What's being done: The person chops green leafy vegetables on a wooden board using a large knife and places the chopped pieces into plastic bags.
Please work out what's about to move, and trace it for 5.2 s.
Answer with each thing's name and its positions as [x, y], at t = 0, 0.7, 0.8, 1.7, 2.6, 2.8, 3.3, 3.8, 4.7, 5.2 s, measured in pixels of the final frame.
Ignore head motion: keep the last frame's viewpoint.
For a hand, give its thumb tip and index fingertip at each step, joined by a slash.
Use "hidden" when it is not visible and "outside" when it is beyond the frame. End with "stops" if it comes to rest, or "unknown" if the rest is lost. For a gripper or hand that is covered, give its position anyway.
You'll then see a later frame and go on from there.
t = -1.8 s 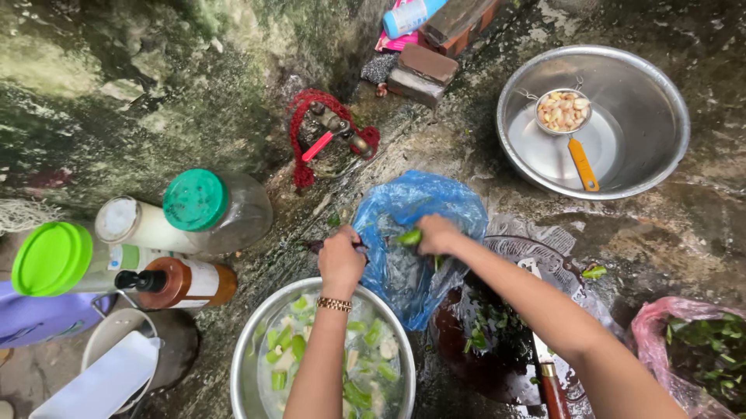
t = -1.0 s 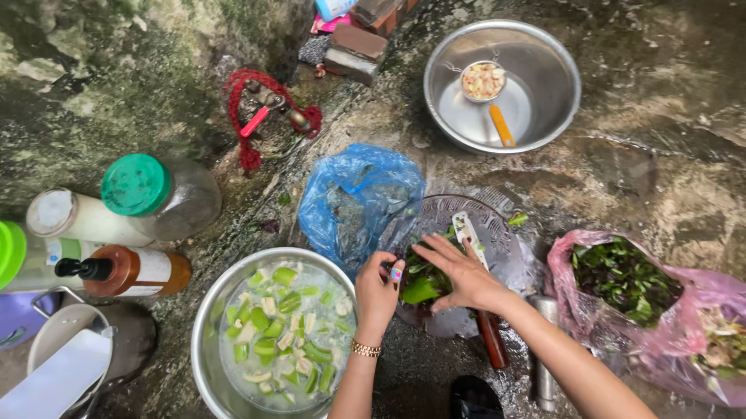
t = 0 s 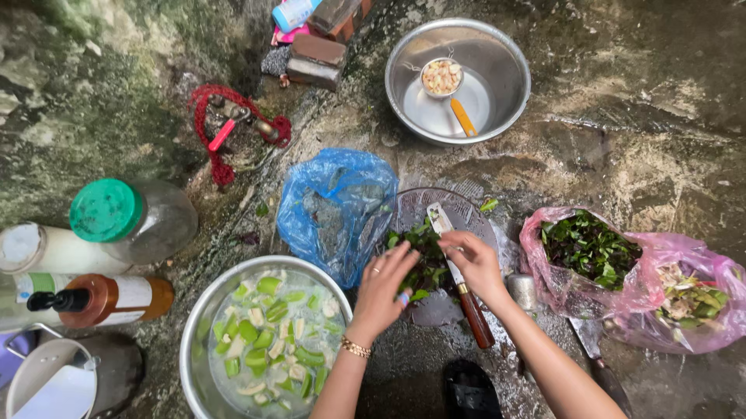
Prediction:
large knife with reddish wooden handle: [458, 275] [478, 264] [473, 266] [466, 285] [486, 269] [494, 269] [461, 271] [468, 270] [460, 263] [459, 264]
bunch of green and purple leaves: [420, 258] [422, 249] [420, 249] [434, 243] [427, 241] [428, 242] [437, 240] [440, 243] [443, 238] [446, 239]
left hand: [407, 287]/[413, 248] [415, 262]/[407, 255] [417, 256]/[399, 244] [436, 262]/[443, 255] [420, 263]/[411, 249] [415, 259]/[406, 249] [437, 240]/[425, 230] [433, 241]/[432, 234] [431, 246]/[438, 236] [428, 250]/[435, 239]
right hand: [449, 252]/[444, 239] [494, 312]/[500, 286] [489, 315]/[494, 292] [488, 324]/[498, 319] [503, 309]/[513, 305] [504, 308]/[516, 304] [476, 305]/[488, 305] [490, 308]/[503, 304] [478, 291]/[490, 286] [480, 297]/[490, 290]

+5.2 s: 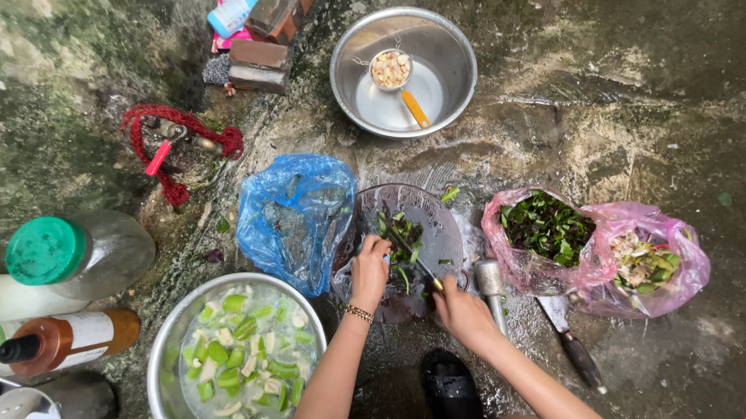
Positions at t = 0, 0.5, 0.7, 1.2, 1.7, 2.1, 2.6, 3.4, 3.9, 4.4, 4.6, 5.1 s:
large knife with reddish wooden handle: [420, 264] [424, 274] [417, 277] [424, 283] [419, 279] [412, 276] [415, 275] [405, 287] [408, 285] [440, 291] [429, 300] [410, 297]
left hand: [382, 257]/[387, 245] [381, 260]/[384, 249] [381, 259]/[383, 250] [376, 268]/[380, 256] [379, 274]/[379, 262] [377, 273]/[379, 262] [375, 279]/[378, 265] [370, 287]/[374, 277] [371, 283]/[365, 278] [392, 286]/[391, 282] [384, 290]/[385, 287] [378, 293]/[378, 287]
right hand: [439, 299]/[449, 290] [445, 306]/[454, 299] [435, 301]/[444, 295] [449, 319]/[459, 310] [439, 314]/[450, 307] [432, 305]/[441, 297] [435, 308]/[445, 297] [422, 316]/[433, 306] [425, 322]/[434, 312] [465, 326]/[475, 313] [448, 326]/[458, 317] [430, 325]/[441, 315]

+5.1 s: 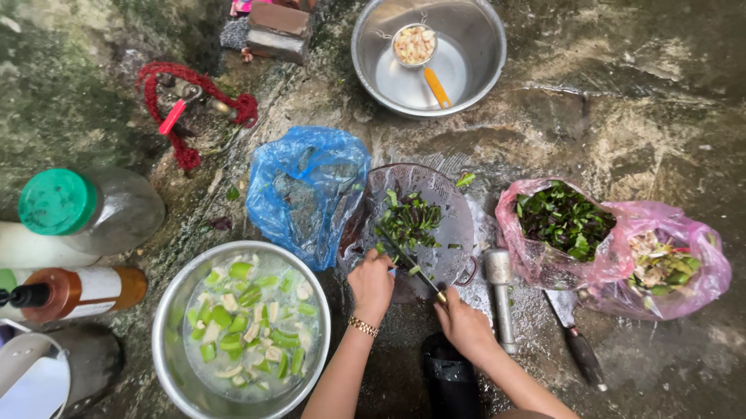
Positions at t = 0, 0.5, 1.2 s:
large knife with reddish wooden handle: [421, 276] [412, 270] [449, 263]
left hand: [390, 269]/[390, 264] [352, 260]/[353, 237] [462, 277]/[466, 245]
right hand: [438, 305]/[451, 297] [428, 304]/[439, 292] [460, 297]/[452, 294]

